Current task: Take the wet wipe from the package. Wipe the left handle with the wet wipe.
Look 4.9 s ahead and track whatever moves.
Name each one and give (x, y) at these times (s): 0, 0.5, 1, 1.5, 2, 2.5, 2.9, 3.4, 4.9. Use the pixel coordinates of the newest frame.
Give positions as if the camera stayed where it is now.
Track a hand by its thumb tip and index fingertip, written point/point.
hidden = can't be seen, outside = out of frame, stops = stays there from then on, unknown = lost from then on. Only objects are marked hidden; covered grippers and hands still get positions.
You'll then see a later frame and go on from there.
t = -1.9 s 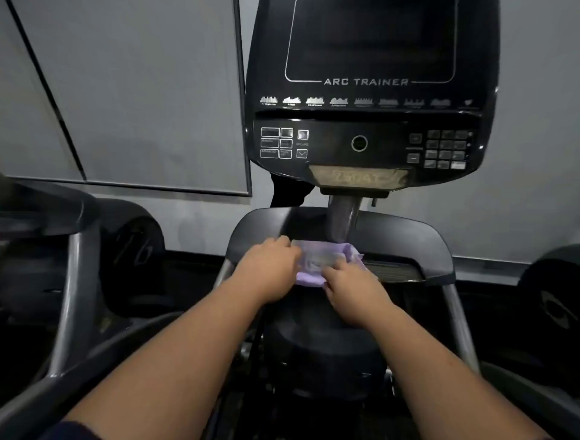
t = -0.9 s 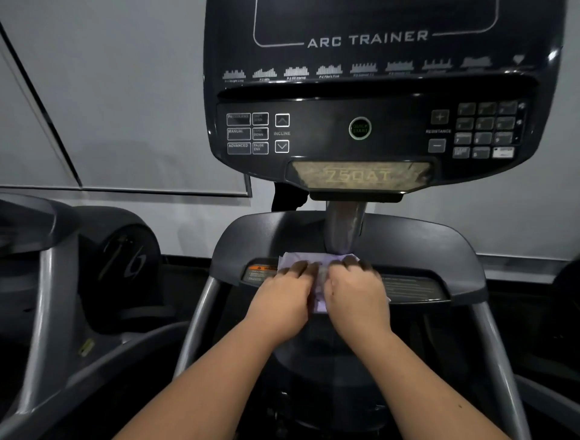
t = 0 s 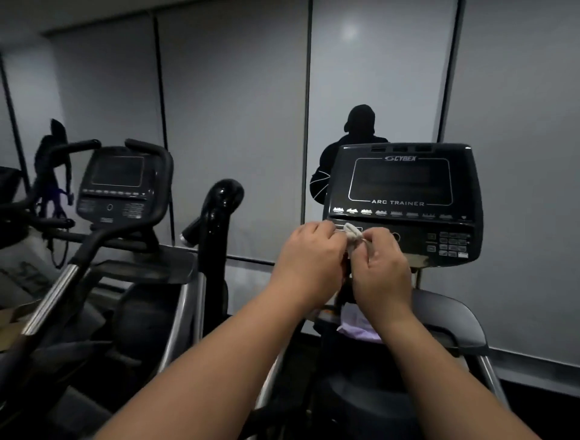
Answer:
white wet wipe: (353, 233) (221, 222) (205, 221) (196, 238) (196, 242) (196, 247) (196, 250) (201, 252) (213, 231)
left hand: (335, 255)/(334, 250) (217, 230)/(203, 188) (229, 248)/(217, 240) (227, 261)/(223, 255) (229, 279)/(233, 268) (230, 266)/(220, 254) (227, 264)/(224, 254) (223, 261)/(220, 263) (235, 256)/(221, 263)
right hand: (361, 242)/(359, 244) (239, 226)/(227, 218) (218, 236)/(211, 224) (223, 244)/(211, 241) (210, 240)/(206, 246) (218, 233)/(208, 232) (217, 250)/(209, 249) (220, 252)/(213, 251) (224, 233)/(224, 237)

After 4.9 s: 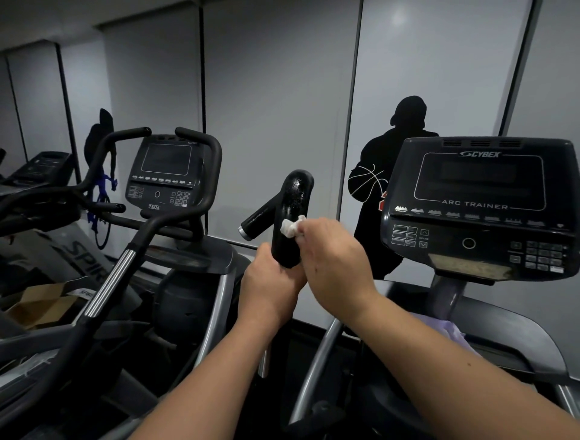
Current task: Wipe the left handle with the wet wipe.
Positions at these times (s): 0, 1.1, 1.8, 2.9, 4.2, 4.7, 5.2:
white wet wipe: (292, 227) (309, 235) (311, 228) (308, 231) (269, 219) (270, 215) (281, 201)
left hand: (311, 256)/(292, 261) (304, 264)/(291, 258) (306, 262)/(289, 260) (312, 259)/(293, 255) (278, 223)/(274, 215) (272, 221)/(271, 213) (282, 201)/(285, 199)
right hand: (305, 230)/(302, 234) (302, 233)/(300, 233) (301, 222)/(303, 219) (300, 229)/(290, 218) (287, 228)/(298, 213) stops

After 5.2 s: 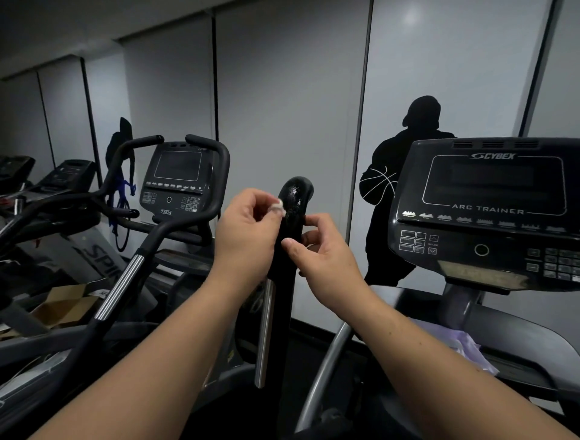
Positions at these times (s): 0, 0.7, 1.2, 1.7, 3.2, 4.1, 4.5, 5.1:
white wet wipe: (276, 210) (293, 205) (300, 212) (301, 212) (281, 203) (299, 191) (308, 190) (315, 196)
left hand: (277, 209)/(280, 207) (288, 204)/(292, 206) (297, 212)/(296, 216) (293, 208)/(293, 210) (313, 247)/(290, 225) (311, 236)/(288, 221) stops
right hand: (284, 237)/(294, 222) (286, 240)/(293, 220) (288, 242)/(293, 221) (288, 242)/(293, 220) (300, 195)/(296, 192) (310, 212)/(305, 211) (312, 211)/(312, 208) (302, 212)/(308, 207)

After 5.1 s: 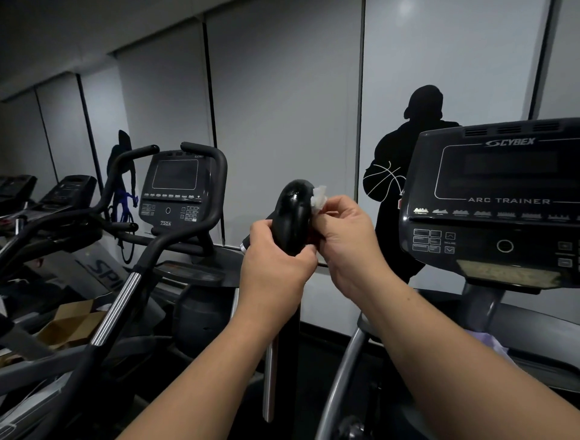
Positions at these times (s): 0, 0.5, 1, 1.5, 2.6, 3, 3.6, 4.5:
white wet wipe: (318, 200) (319, 200) (320, 205) (321, 205) (318, 210) (271, 208) (275, 191) (291, 207)
left hand: (312, 243)/(287, 230) (311, 244)/(287, 230) (312, 244)/(290, 222) (311, 245)/(291, 217) (285, 224)/(296, 214) (285, 211)/(286, 209) (279, 190)/(278, 189) (288, 206)/(294, 207)
right hand: (305, 219)/(311, 213) (302, 216)/(312, 212) (304, 229)/(308, 217) (302, 229)/(309, 219) (305, 214)/(306, 219) (281, 233)/(307, 225) (280, 235)/(303, 226) (284, 238)/(298, 215)

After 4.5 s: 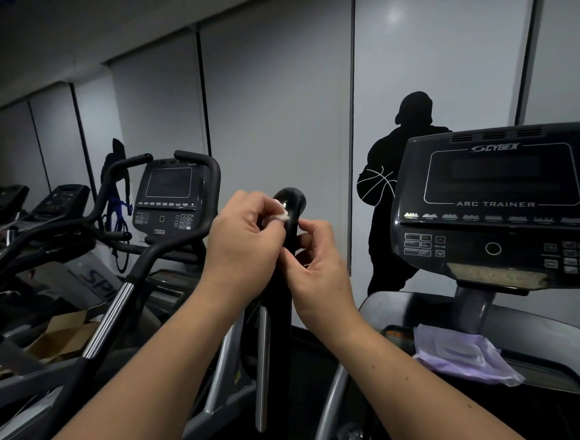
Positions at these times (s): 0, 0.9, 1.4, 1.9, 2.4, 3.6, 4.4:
white wet wipe: (280, 216) (297, 197) (295, 198) (300, 191) (289, 197) (288, 183) (313, 191)
left hand: (278, 214)/(283, 215) (297, 190)/(302, 195) (291, 215)/(298, 216) (297, 201)/(302, 205) (287, 228)/(258, 184) (306, 237)/(285, 215) (306, 236)/(290, 219)
right hand: (273, 246)/(287, 223) (272, 245)/(287, 225) (274, 245)/(290, 228) (288, 245)/(290, 228) (291, 191)/(285, 194) (305, 194)/(298, 197) (303, 208)/(309, 207)

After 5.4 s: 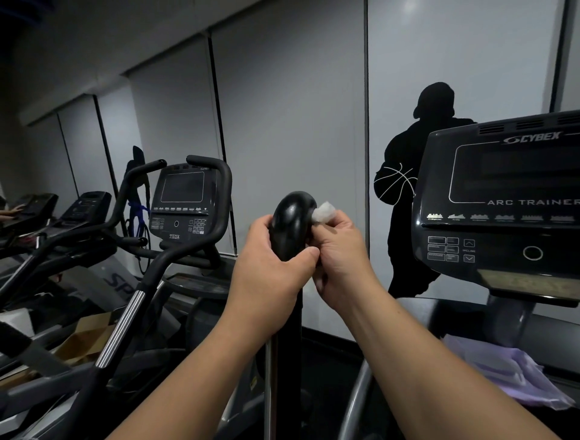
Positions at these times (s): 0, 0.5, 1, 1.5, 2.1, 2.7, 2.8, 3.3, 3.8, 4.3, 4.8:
white wet wipe: (324, 214) (322, 220) (321, 223) (277, 199) (291, 183) (309, 187) (313, 188) (322, 201) (313, 196) (309, 188) (323, 194)
left hand: (316, 250)/(298, 225) (318, 242)/(295, 223) (290, 225)/(289, 217) (290, 209)/(288, 201) (295, 182)/(290, 186) (313, 187)/(307, 186) (315, 184)/(313, 185) (319, 194)/(321, 198) (318, 199)/(314, 173) (317, 218)/(301, 191) (312, 218)/(303, 189)
right hand: (297, 229)/(300, 217) (293, 232)/(288, 214) (317, 233)/(318, 226) (268, 242)/(297, 217) (269, 245)/(295, 218) (271, 244)/(295, 217) (274, 242)/(294, 220) (330, 186)/(329, 186) (313, 180)/(304, 183) (319, 198)/(311, 192) (314, 219)/(321, 210)

